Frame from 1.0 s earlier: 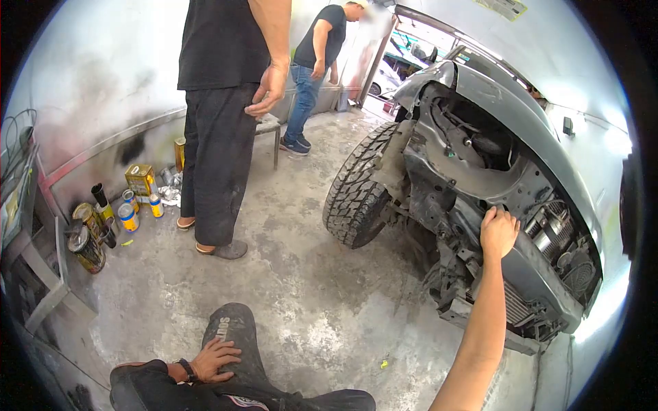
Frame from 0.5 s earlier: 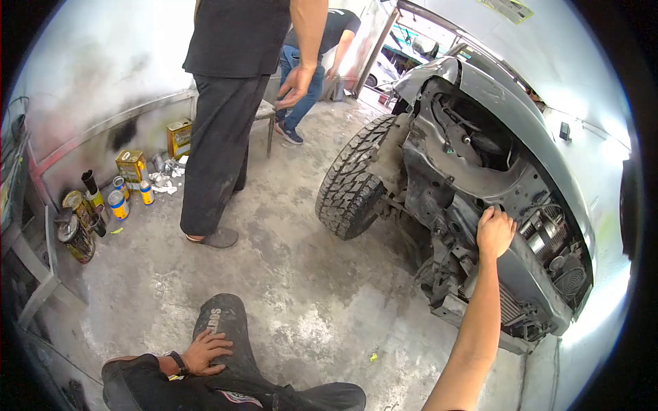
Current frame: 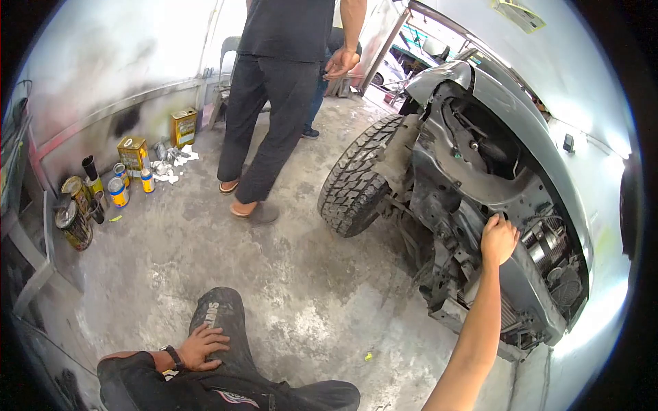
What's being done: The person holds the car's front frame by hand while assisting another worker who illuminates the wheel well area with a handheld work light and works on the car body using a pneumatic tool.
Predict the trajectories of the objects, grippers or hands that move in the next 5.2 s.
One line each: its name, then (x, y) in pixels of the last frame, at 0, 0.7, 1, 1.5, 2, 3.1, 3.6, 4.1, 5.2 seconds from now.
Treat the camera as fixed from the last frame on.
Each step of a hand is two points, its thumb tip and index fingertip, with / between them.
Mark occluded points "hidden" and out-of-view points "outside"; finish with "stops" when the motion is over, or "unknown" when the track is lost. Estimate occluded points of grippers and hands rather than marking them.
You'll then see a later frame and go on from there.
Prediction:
right hand: (497, 215)/(501, 217) (497, 215)/(500, 221) (497, 216)/(500, 222) (497, 216)/(500, 221) (497, 215)/(500, 221) (497, 216)/(500, 220) (500, 221)/(506, 221) (512, 225)/(518, 220) (509, 218)/(521, 224)

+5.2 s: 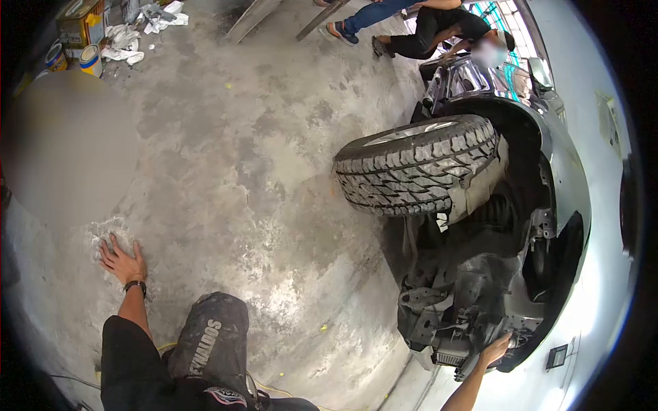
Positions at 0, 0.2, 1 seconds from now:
left hand: (132, 241)/(109, 232) (132, 242)/(109, 232) (150, 345)/(140, 329)

